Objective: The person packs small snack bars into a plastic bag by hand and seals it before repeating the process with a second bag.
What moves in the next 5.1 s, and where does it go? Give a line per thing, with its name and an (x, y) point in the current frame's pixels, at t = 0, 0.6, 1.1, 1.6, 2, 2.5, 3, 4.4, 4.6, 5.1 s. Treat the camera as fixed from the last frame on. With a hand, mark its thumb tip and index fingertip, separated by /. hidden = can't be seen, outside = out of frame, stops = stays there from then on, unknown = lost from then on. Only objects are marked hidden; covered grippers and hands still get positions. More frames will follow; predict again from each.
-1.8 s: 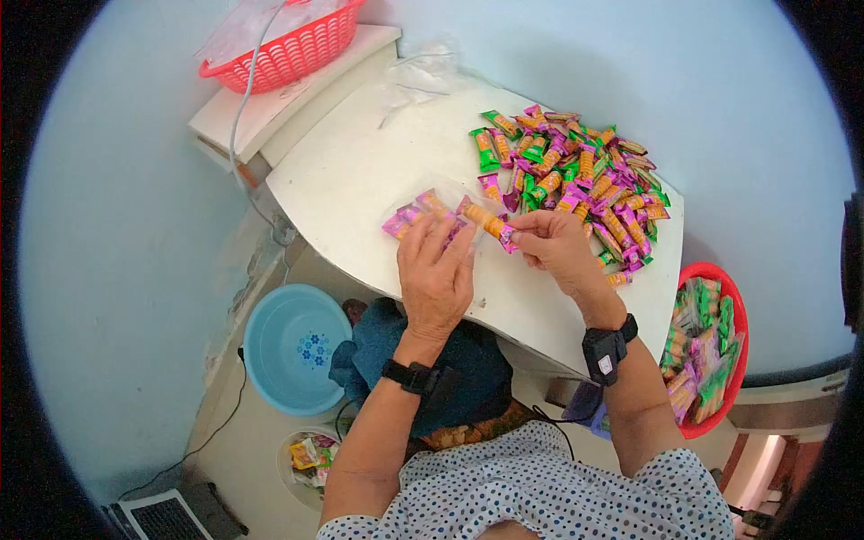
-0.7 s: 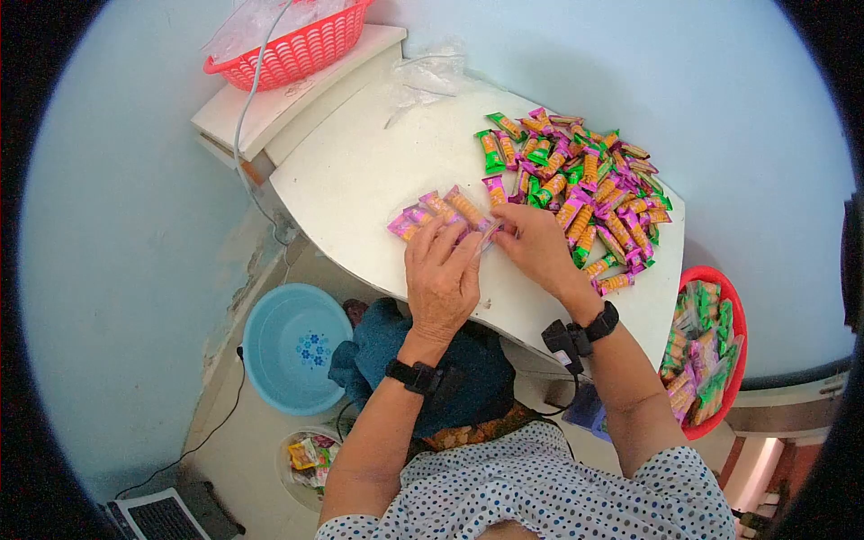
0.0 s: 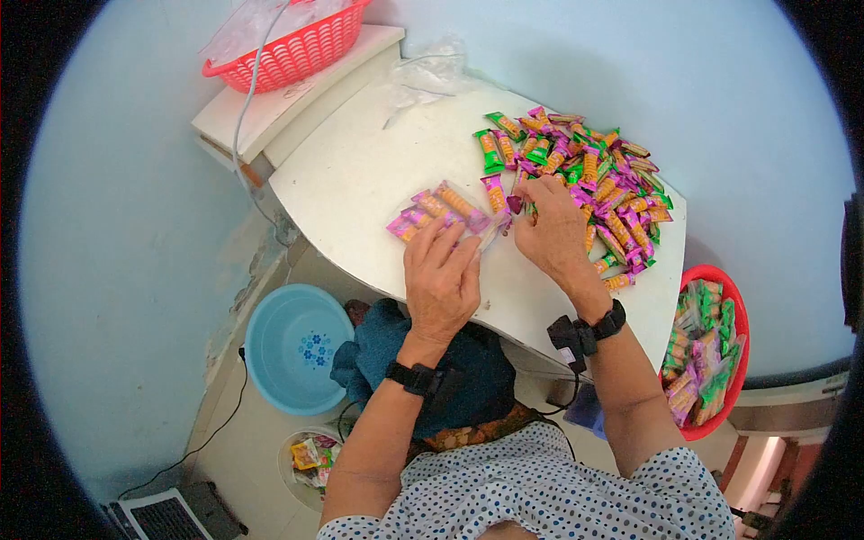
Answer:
clear zip bag for snack bars: (443, 216) (443, 225) (441, 229) (440, 239) (438, 243) (429, 242) (430, 240) stops
purple-wrapped snack bar: (495, 196) (487, 192) (482, 191) (518, 180) (502, 287) (435, 255) (415, 253) hidden hidden hidden
purple-wrapped snack bar: (520, 181) (520, 181) (520, 181) (520, 181) (520, 181) (520, 181) (520, 181) (532, 244) (511, 272) (478, 265)
left hand: (473, 256)/(472, 239) (471, 265)/(474, 255) (469, 274)/(473, 260) (458, 285)/(449, 261) (458, 287)/(452, 275) (449, 287)/(443, 272) (451, 288)/(447, 275) (441, 281)/(439, 267) (441, 277)/(439, 265) (436, 275)/(434, 261)
right hand: (519, 213)/(520, 193) (506, 221)/(509, 204) (496, 216)/(507, 207) (525, 207)/(536, 206) (519, 309)/(528, 305) (461, 279)/(469, 279) (450, 263)/(445, 264) (551, 260)/(544, 247) (535, 286)/(523, 275) (499, 279)/(484, 271)

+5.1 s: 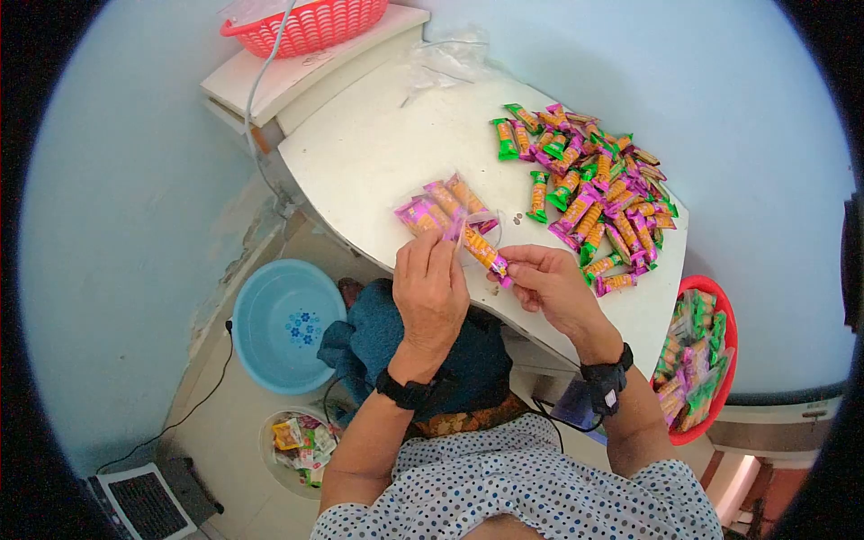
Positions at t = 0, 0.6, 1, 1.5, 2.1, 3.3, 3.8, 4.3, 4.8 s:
purple-wrapped snack bar: (485, 252) (492, 256) (482, 248) (448, 219) hidden hidden hidden hidden hidden
purple-wrapped snack bar: (576, 212) (576, 212) (576, 212) (576, 212) (576, 212) (576, 212) (572, 216) (591, 207) (539, 219)
left hand: (448, 256)/(449, 241) (444, 257)/(439, 238) (455, 257)/(443, 237) (456, 256)/(447, 245) (457, 256)/(459, 209) (456, 254)/(465, 225) (458, 253)/(465, 230) (462, 250)/(460, 218) (470, 233)/(459, 207)
right hand: (511, 265)/(496, 257) (519, 265)/(508, 261) (505, 256)/(493, 252) (472, 236)/(463, 239) (467, 230)/(454, 231) (611, 184)/(612, 178) (582, 206)/(598, 191) (601, 200)/(610, 203) (564, 219)/(571, 219)

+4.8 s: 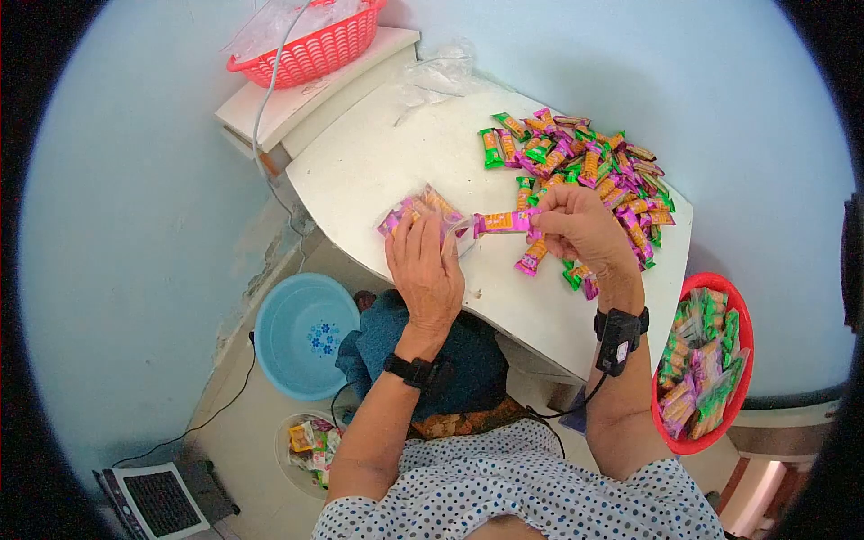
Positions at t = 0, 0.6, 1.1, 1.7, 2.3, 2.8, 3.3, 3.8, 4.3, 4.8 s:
purple-wrapped snack bar: (506, 221) (488, 232) (462, 236) hidden hidden hidden hidden hidden hidden hidden
purple-wrapped snack bar: (535, 252) (535, 252) (535, 252) (535, 252) (532, 249) (512, 232) (484, 224) (465, 216) (454, 213) (432, 196)
left hand: (449, 239)/(436, 215) (449, 235)/(433, 210) (453, 240)/(438, 213) (457, 247)/(454, 216) (456, 244)/(450, 225) (455, 239)/(452, 216) (457, 233)/(445, 210) (461, 231)/(447, 205) (464, 238)/(453, 208) (468, 239)/(459, 212)
right hand: (534, 220)/(542, 219) (514, 235)/(524, 231) (473, 233)/(477, 236) (467, 244)/(462, 255) (525, 272)/(542, 245) (543, 256)/(522, 244) (512, 226)/(503, 222) (486, 222)/(482, 224) (475, 226)/(468, 213) (475, 220)/(476, 225)

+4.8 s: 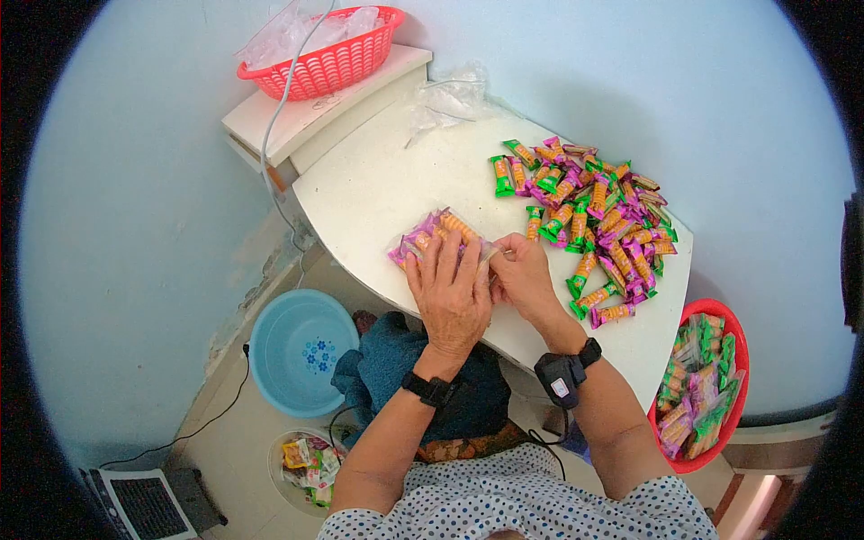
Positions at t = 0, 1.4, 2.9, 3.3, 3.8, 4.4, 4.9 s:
clear zip bag for snack bars: (440, 240) (447, 314) (428, 408) (441, 413) stops
left hand: (481, 268)/(473, 241) (395, 336)/(403, 320) (422, 418)/(408, 395) (418, 405)/(414, 405) (421, 413)/(415, 397) (394, 416)/(393, 412) (430, 414)/(422, 398)
right hand: (487, 249)/(487, 253) (500, 289)/(497, 274) (465, 380)/(462, 381) (467, 384)/(466, 384) (457, 388)/(453, 387) (465, 385)/(462, 387) (457, 392)/(458, 395)

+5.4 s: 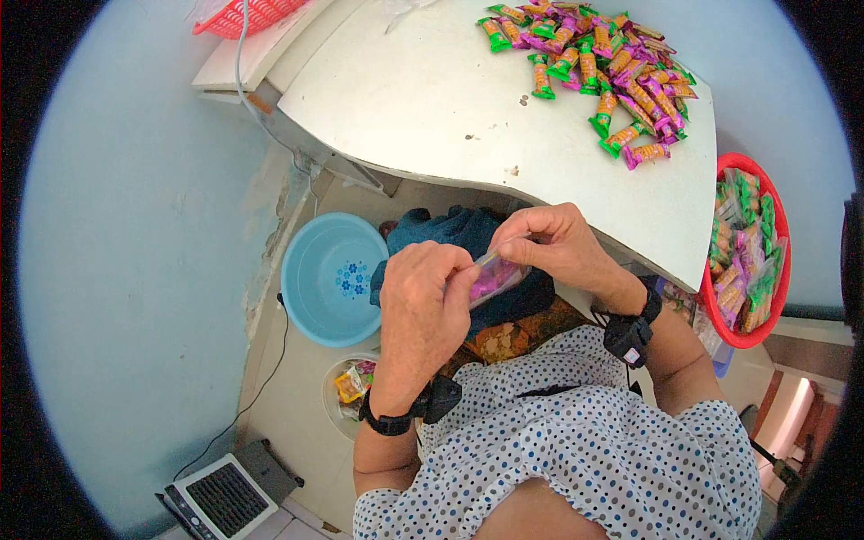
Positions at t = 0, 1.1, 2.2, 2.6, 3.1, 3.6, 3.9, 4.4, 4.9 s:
clear zip bag for snack bars: (491, 277) (502, 286) (476, 298) (493, 298) (492, 310) (490, 314) (507, 307) (754, 190) (735, 202)
left hand: (471, 272)/(462, 272) (485, 286)/(479, 286) (463, 310)/(451, 292) (483, 309)/(477, 307) (481, 303)/(477, 305) (481, 288)/(483, 284) (475, 262)/(481, 264) (502, 243)/(517, 270) (493, 247)/(508, 270)
right hand: (500, 248)/(499, 253) (504, 267)/(501, 267) (509, 267)/(503, 272) (513, 287)/(511, 291) (508, 284)/(514, 276) (520, 321)/(507, 293) (542, 305)/(531, 280) (783, 204)/(776, 196) (756, 206)/(752, 207)

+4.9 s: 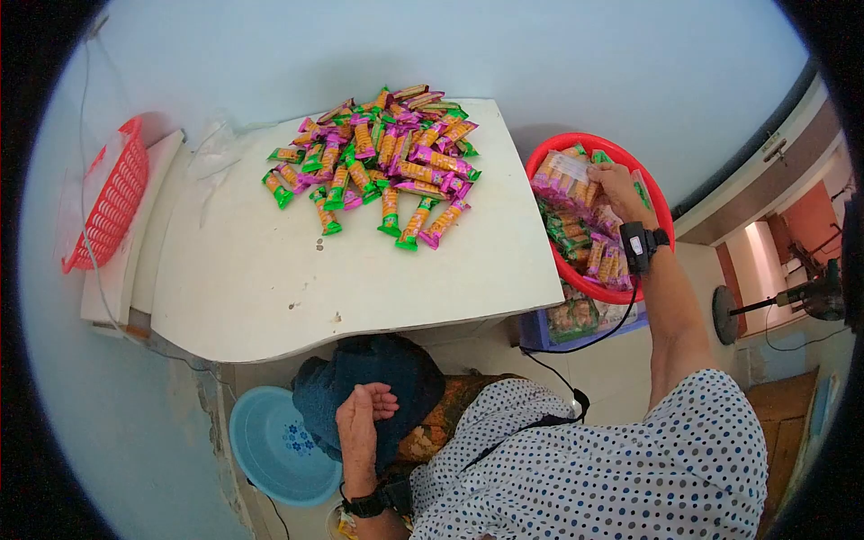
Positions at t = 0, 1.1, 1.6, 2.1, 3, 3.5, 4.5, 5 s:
clear zip bag for snack bars: (567, 182) (554, 195) (564, 199) stops
crumpled empty clear plastic bag: (213, 157) (213, 157) (213, 157) (213, 157) (213, 157) (213, 157) (254, 147) (229, 171)
left hand: (357, 384)/(385, 390) (361, 387)/(385, 390) (328, 373)/(344, 380) (319, 378)/(340, 382) (183, 285)/(190, 286) (218, 157)/(184, 156) (252, 171)/(252, 163) (180, 183)/(203, 177)
right hand: (588, 171)/(585, 174) (553, 200)/(552, 184) (485, 179)/(486, 157) (288, 212)/(295, 188) (257, 356)/(239, 304) stops

